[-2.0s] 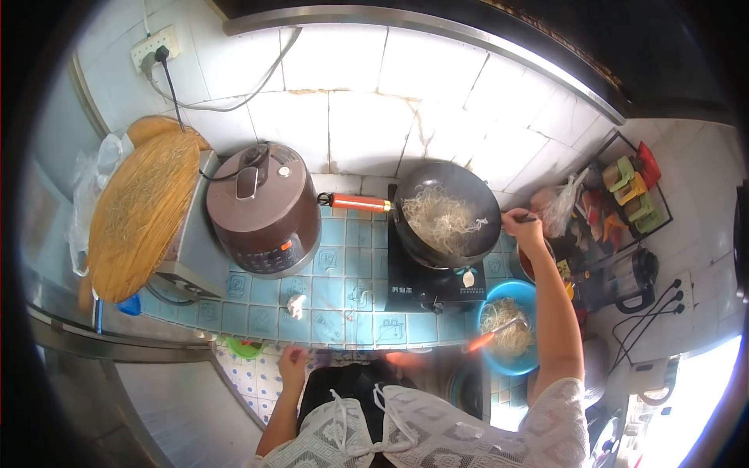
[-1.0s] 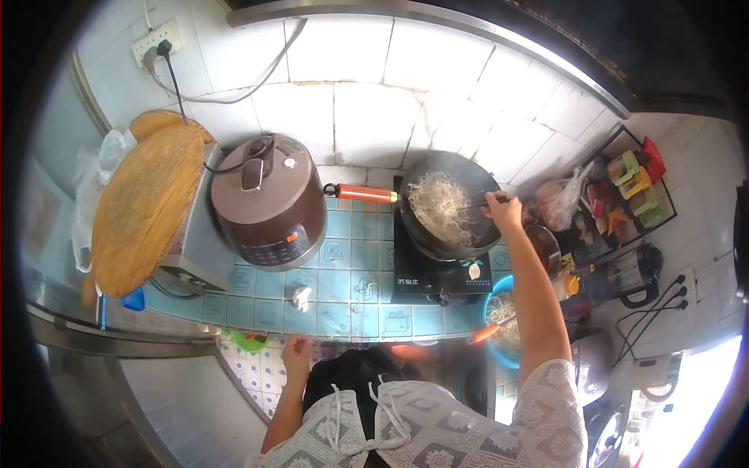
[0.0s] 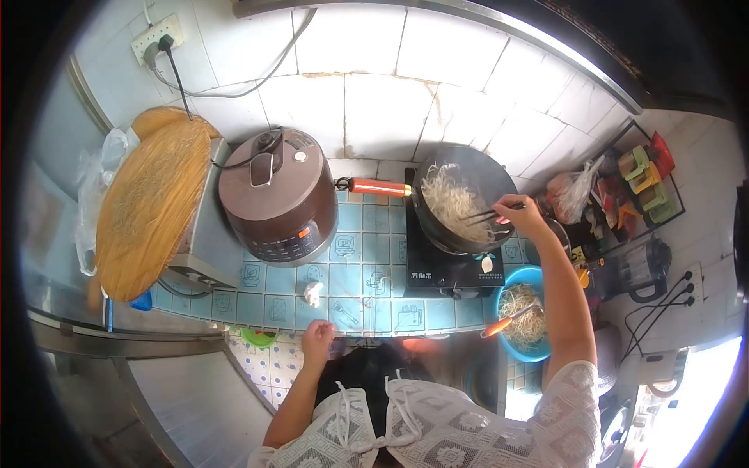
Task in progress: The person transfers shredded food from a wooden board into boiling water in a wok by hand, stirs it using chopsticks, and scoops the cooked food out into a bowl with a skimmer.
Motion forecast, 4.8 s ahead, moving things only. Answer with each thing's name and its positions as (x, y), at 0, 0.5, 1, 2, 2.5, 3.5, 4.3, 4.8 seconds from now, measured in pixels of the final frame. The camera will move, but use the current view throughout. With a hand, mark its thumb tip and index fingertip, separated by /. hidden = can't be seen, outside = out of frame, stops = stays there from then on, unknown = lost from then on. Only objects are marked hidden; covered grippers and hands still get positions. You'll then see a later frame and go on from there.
pair of black chopsticks: (489, 214) (490, 191) (539, 233) (480, 216) (518, 186) (481, 204) (493, 204) (498, 199)
bunch of pale shredded food: (454, 205) (466, 205) (479, 210) (456, 199) (468, 204) stops
left hand: (331, 329)/(328, 328) (374, 294)/(374, 292) (479, 168)/(470, 168) (360, 337)/(362, 331) (348, 348)/(350, 340) (350, 351)/(353, 346) (342, 360)/(345, 354) (337, 359)/(340, 353)
right hand: (497, 207)/(496, 210) (498, 186)/(497, 188) (549, 233)/(546, 233) (479, 224)/(478, 222) (528, 180)/(526, 184) (483, 199)/(483, 200) (500, 198)/(499, 200) (505, 195)/(507, 194)

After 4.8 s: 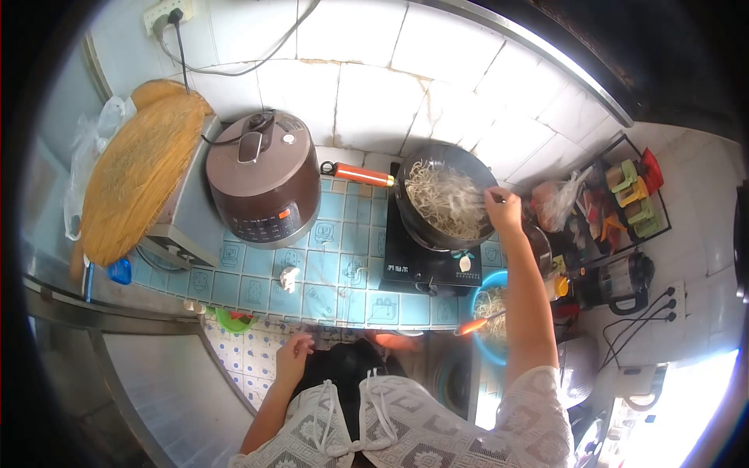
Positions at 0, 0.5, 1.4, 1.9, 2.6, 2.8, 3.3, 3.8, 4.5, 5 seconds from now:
pair of black chopsticks: (480, 197) (501, 216) (480, 187) (495, 192) (522, 219) (520, 212) (567, 243) (577, 252) (568, 229) (549, 237)
metal skimmer with orange handle: (488, 319) (488, 319) (488, 319) (488, 319) (508, 315) (502, 321) (505, 295) (506, 290) (450, 254) (419, 214)
bunch of pale shredded food: (446, 199) (447, 203) (441, 186) (458, 206) (474, 206) (473, 206) (479, 211) stops
left hand: (306, 344)/(310, 338) (394, 320)/(397, 321) (355, 331)/(358, 328) (378, 333)/(377, 329) (503, 321)/(494, 319) (490, 330)/(482, 325) (491, 311)/(481, 304) (487, 311)/(478, 315) (410, 294)/(408, 278) (395, 266)/(395, 256)
right hand: (487, 193)/(489, 192) (510, 213)/(508, 212) (494, 182)/(493, 185) (498, 180)/(498, 184) (530, 218)/(530, 216) (527, 213)/(527, 210) (582, 246)/(579, 245) (593, 256)/(588, 256) (587, 240)/(582, 240) (561, 241)/(559, 241)

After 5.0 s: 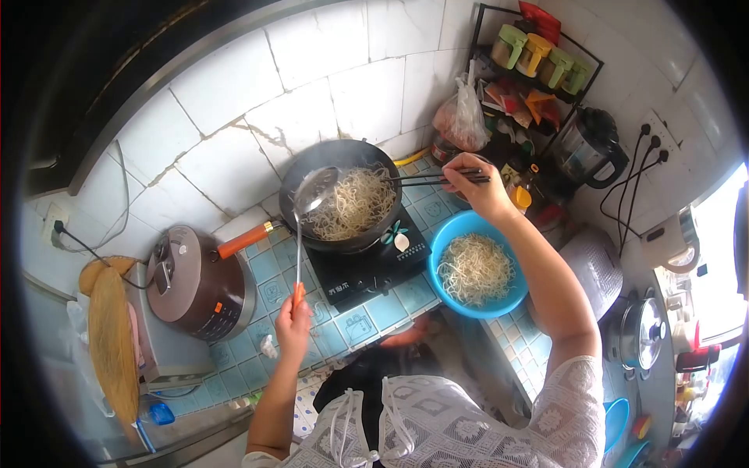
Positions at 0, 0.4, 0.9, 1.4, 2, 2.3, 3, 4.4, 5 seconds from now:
pair of black chopsticks: (431, 179) (341, 210) (326, 204) (381, 200) (376, 184) (382, 173) (372, 178) (403, 259) (445, 323)
metal skimmer with orange handle: (300, 243) (257, 213) (265, 198) (288, 208) (302, 219) (298, 228) (299, 216) (300, 224) (333, 212)
bunch of pale shredded food: (351, 202) (326, 203) (332, 211) (341, 201) (343, 199) (344, 198) (315, 184) (327, 185) (372, 167)
left hand: (304, 305)/(302, 293) (261, 261)/(267, 259) (267, 232)/(271, 239) (298, 232)/(286, 226) (318, 226)/(317, 231) (306, 237)/(305, 239) (296, 235)/(300, 235) (280, 238)/(286, 235) (304, 241)/(317, 230)
right hand: (448, 173)/(448, 174) (350, 205)/(347, 202) (333, 194)/(331, 192) (385, 183)/(379, 180) (368, 163)/(371, 165) (372, 155)/(376, 155) (368, 165)/(372, 163) (431, 271)/(423, 268) (475, 341)/(468, 340)

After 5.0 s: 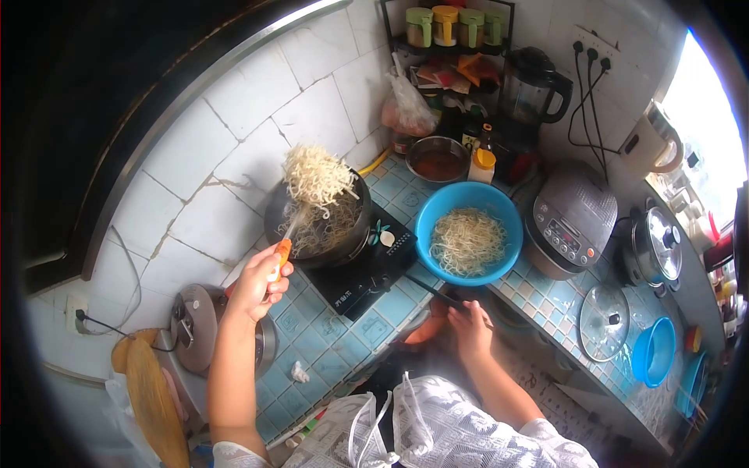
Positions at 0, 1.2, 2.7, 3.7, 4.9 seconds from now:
pair of black chopsticks: (442, 296) (498, 249) (331, 178) (318, 197) (317, 204)
metal skimmer with orange handle: (295, 223) (380, 218) (283, 239) (285, 241) (280, 248)
bunch of pale shredded food: (316, 177) (462, 231) (329, 216) (319, 231) (307, 235)
left hand: (280, 255)/(290, 244) (362, 262)/(368, 247) (274, 246)/(275, 250) (283, 246)/(286, 252) (273, 256)/(280, 258)
right hand: (477, 304)/(471, 306) (526, 268)/(522, 264) (324, 173)/(320, 170) (310, 189)/(311, 190) (307, 197)/(311, 194)

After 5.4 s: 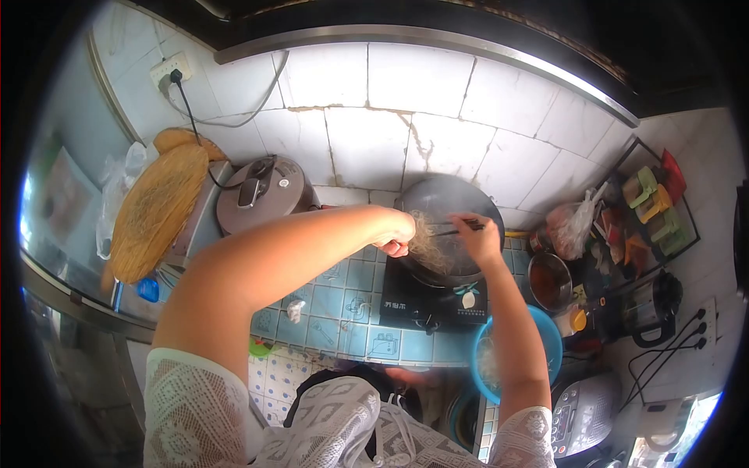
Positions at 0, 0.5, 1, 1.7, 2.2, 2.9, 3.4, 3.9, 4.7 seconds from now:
pair of black chopsticks: (454, 228) (460, 242) (454, 213) (498, 254) (474, 307) (470, 309) (479, 345) (450, 380) (538, 385)
metal skimmer with orange handle: (411, 239) (411, 238) (426, 233) (424, 237) (415, 232) (416, 245) (416, 247) (424, 256) (515, 324)
bunch of pale shredded food: (427, 242) (427, 232) (430, 223) (446, 206) (444, 199) (441, 214) (440, 213) (440, 220) (529, 291)
left hand: (401, 239)/(403, 246) (390, 244)/(394, 248) (432, 239)/(432, 240) (417, 251)/(413, 261) (396, 252)/(400, 257) (397, 262)/(402, 265) (395, 265)/(400, 265) (399, 270)/(406, 271) (477, 352)/(496, 328)
right hand: (457, 222)/(456, 218) (465, 234)/(465, 235) (458, 211)/(457, 206) (494, 249)/(495, 240) (476, 316)/(477, 307) (467, 335)/(470, 327) (488, 370)/(489, 362) (462, 399)/(461, 391) (547, 393)/(546, 388)

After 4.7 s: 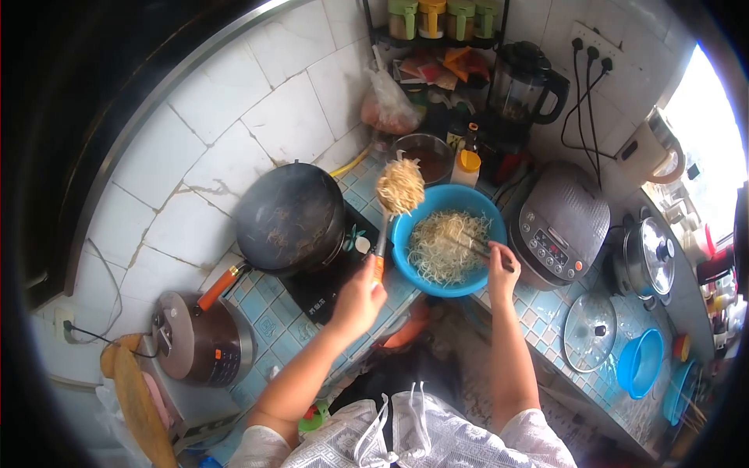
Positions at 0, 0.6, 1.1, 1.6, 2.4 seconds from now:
pair of black chopsticks: (480, 249) (500, 270) (489, 248) (301, 230) (318, 244)
metal skimmer with orange handle: (384, 234) (416, 236) (320, 247) (239, 288) (276, 227)
bunch of pale shredded food: (400, 186) (450, 242) stops
left hand: (379, 287)/(372, 254) (390, 289)/(396, 259) (315, 309)/(322, 292) (250, 328)/(267, 328) (311, 260)/(321, 244)
right hand: (496, 248)/(491, 244) (519, 277)/(515, 271) (519, 261)/(513, 252) (316, 231)/(310, 224) (319, 259)/(321, 236)

